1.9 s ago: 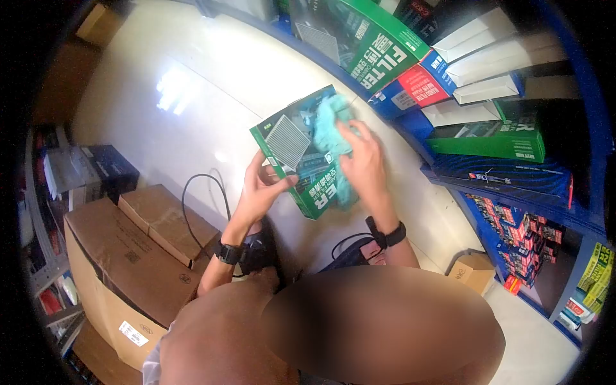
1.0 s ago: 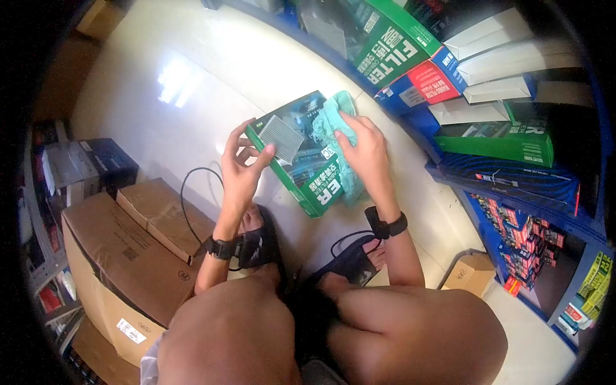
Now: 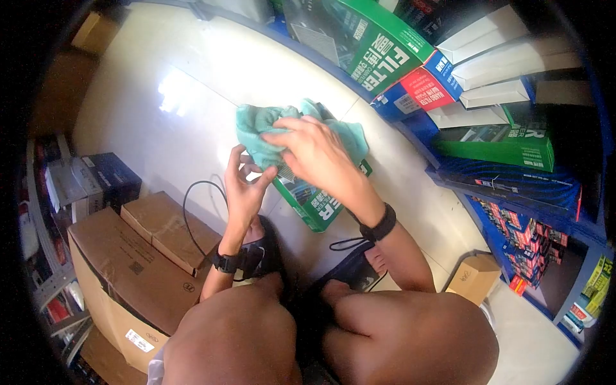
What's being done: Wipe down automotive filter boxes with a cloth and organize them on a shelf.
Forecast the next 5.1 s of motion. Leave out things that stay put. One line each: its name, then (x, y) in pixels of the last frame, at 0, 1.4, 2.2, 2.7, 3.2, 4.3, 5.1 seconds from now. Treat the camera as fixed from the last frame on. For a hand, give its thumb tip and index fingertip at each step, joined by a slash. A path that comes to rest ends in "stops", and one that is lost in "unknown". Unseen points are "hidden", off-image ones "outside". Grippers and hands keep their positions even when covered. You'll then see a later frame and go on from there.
small green filter box (MT 4003C): (310, 188) (312, 154) (309, 143) (324, 122) (285, 132) (287, 131) (289, 136)
teal cleaning cloth: (284, 133) (347, 177) (345, 165) (264, 135) (318, 106) (345, 107) (365, 139)
left hand: (276, 165)/(254, 138) (274, 166)/(260, 139) (267, 161)/(252, 140) (245, 160)/(236, 137) (251, 150)/(238, 131) (220, 134)/(226, 131) (255, 155)/(266, 146)
right hand: (285, 150)/(265, 137) (337, 208)/(327, 183) (345, 190)/(346, 170) (273, 173)/(248, 146) (323, 128)/(313, 99) (362, 125)/(356, 91) (378, 154)/(381, 130)

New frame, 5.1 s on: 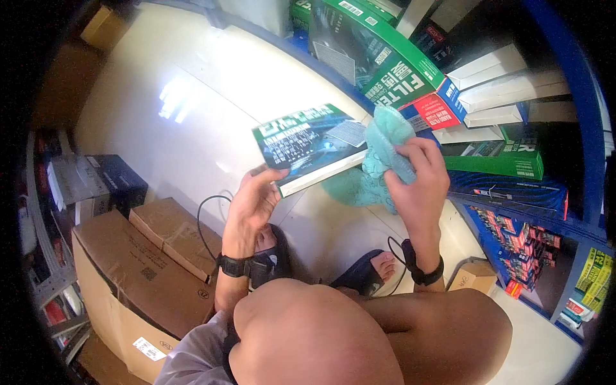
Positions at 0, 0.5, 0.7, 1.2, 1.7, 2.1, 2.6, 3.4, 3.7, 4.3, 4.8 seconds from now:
small green filter box (MT 4003C): (313, 149) (277, 131) (278, 134) (283, 138) (284, 127) (281, 128) (286, 139) stops
teal cleaning cloth: (383, 154) (316, 146) (305, 150) (328, 154) (303, 158) (296, 154) (285, 140) (278, 139) (334, 155) (326, 163) (311, 169)
left hand: (279, 165)/(285, 158) (282, 165)/(261, 141) (279, 163)/(260, 144) (285, 169)/(265, 142) (270, 149)/(259, 136) (262, 153)/(254, 140) (271, 171)/(254, 145) (275, 175)/(258, 147) (272, 168)/(261, 148) (276, 159)/(263, 146) (274, 151)/(265, 145)
right hand: (394, 167)/(398, 147) (330, 157)/(324, 134) (314, 159)/(306, 135) (332, 143)/(323, 127) (307, 173)/(294, 153) (305, 169)/(283, 155) (290, 148)/(267, 139) (274, 143)/(260, 122) (330, 132)/(325, 113) (325, 154)/(321, 135) (312, 172)/(307, 150)

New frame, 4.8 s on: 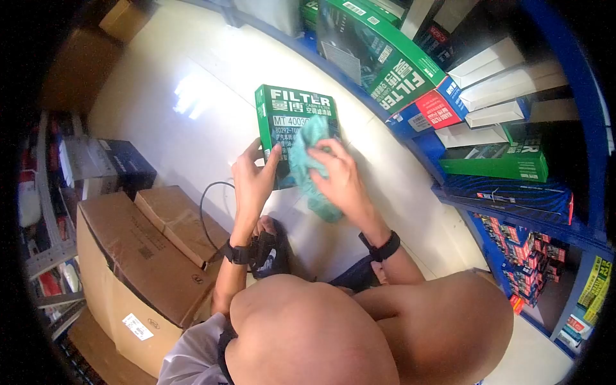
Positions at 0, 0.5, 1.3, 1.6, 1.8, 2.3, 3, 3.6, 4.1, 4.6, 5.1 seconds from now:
small green filter box (MT 4003C): (295, 133) (293, 130) (299, 119) (306, 119) (318, 96) (298, 122) (299, 116) (291, 112) (291, 125) (293, 114) (308, 103)
teal cleaning cloth: (313, 164) (300, 148) (317, 148) (297, 121) (262, 118) (278, 83) (300, 79) (322, 81) (236, 76) (273, 101) (253, 120)
left hand: (278, 143)/(270, 138) (277, 140)/(262, 137) (309, 175)/(288, 119) (288, 163)/(280, 135) (283, 161)/(271, 143) (283, 159)/(274, 133) (280, 155)/(269, 130) (260, 142)/(249, 126) (275, 144)/(258, 128) (271, 141)/(257, 126) (269, 147)/(254, 134)
right hand: (313, 166)/(309, 145) (302, 154)/(292, 132) (327, 148)/(330, 119) (332, 142)/(331, 114) (293, 154)/(275, 136) (336, 103)/(319, 81) (352, 97)/(339, 74) (405, 113)/(399, 86) (337, 137)/(319, 98) (323, 122)/(302, 97) (285, 159)/(265, 138)

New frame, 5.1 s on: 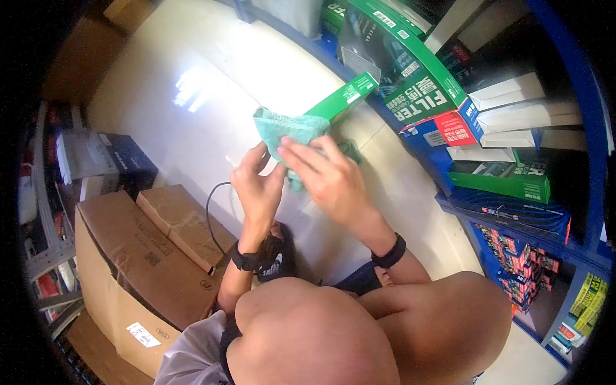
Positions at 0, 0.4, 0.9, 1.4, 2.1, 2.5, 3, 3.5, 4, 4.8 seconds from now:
small green filter box (MT 4003C): (327, 111) (318, 125) (324, 121) (333, 139) (349, 143) (338, 143) (342, 141) (348, 143) (341, 147) (337, 148)
teal cleaning cloth: (294, 137) (364, 139) (392, 193) (408, 206) (408, 206) (408, 206) (408, 206) (412, 192) (413, 186) (387, 180)
left hand: (285, 154)/(269, 138) (291, 149)/(277, 131) (287, 144)/(274, 130) (279, 150)/(271, 133) (275, 138)/(263, 120) (287, 126)/(276, 107) (326, 146)/(329, 120) (372, 149)/(375, 121) (366, 161)/(373, 140) (365, 164)/(374, 139)
right hand: (305, 168)/(286, 147) (393, 141)/(379, 111) (415, 201)/(406, 182) (391, 165)/(402, 139) (399, 171)/(406, 151) (380, 160)/(389, 138) (394, 173)/(409, 153) (376, 194)/(389, 164) (398, 191)/(412, 169) (383, 171)/(392, 153)

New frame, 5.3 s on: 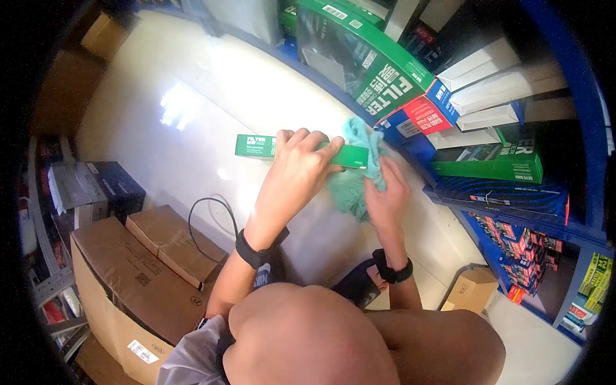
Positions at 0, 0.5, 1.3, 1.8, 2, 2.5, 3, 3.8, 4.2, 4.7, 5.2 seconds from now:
small green filter box (MT 4003C): (302, 151) (303, 153) (306, 154) (303, 165) (305, 161) (307, 152) (305, 151) (306, 147) (338, 106) (334, 94) (335, 92)
teal cleaning cloth: (358, 171) (347, 172) (377, 191) stops
left hand: (334, 165)/(340, 138) (334, 165)/(341, 139) (334, 168)/(335, 129) (324, 178)/(331, 140) (314, 172)/(320, 139) (278, 155)/(262, 111) (268, 152)/(253, 131) (261, 147)/(254, 115) (304, 79)/(294, 47) (309, 75)/(286, 57) (307, 81)/(285, 59)
right hand: (367, 173)/(375, 152) (354, 173)/(359, 153) (373, 184)/(386, 154) (361, 181)/(369, 146) (359, 179)/(362, 147) (363, 167)/(367, 140) (363, 167)/(367, 143) (361, 163)/(367, 137) (376, 136)/(390, 116) (372, 123)/(380, 107) (375, 121)/(384, 108)

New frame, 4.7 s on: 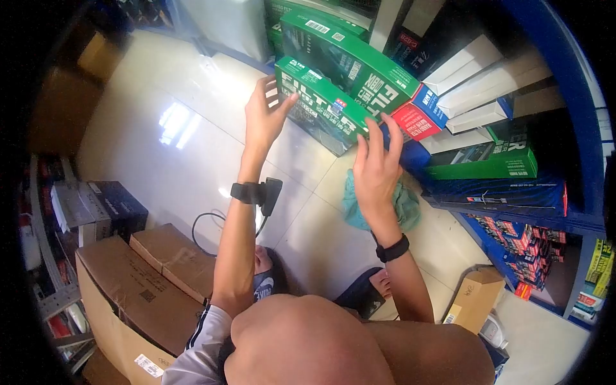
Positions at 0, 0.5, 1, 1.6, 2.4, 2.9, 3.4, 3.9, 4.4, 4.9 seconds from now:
small green filter box (MT 4003C): (323, 108) (324, 106) (310, 94) (310, 94) (310, 94) (310, 94) (310, 94) (310, 94) hidden hidden
large green cabin filter box (MT 8012C): hidden hidden outside outside outside outside outside outside (251, 56) (258, 132)
left hand: (299, 91)/(276, 74) (298, 97)/(275, 76) (284, 57)/(267, 30) outside outside outside outside (146, 4)/(183, 15) (132, 97)/(163, 90) (189, 176)/(213, 174)
right hand: (362, 134)/(369, 117) (365, 132)/(373, 118) (355, 121)/(361, 93) (321, 22)/outside (322, 11)/outside (290, 33)/outside outside/(307, 5) outside/(323, 21) (379, 97)/(346, 100) (364, 161)/(339, 144)

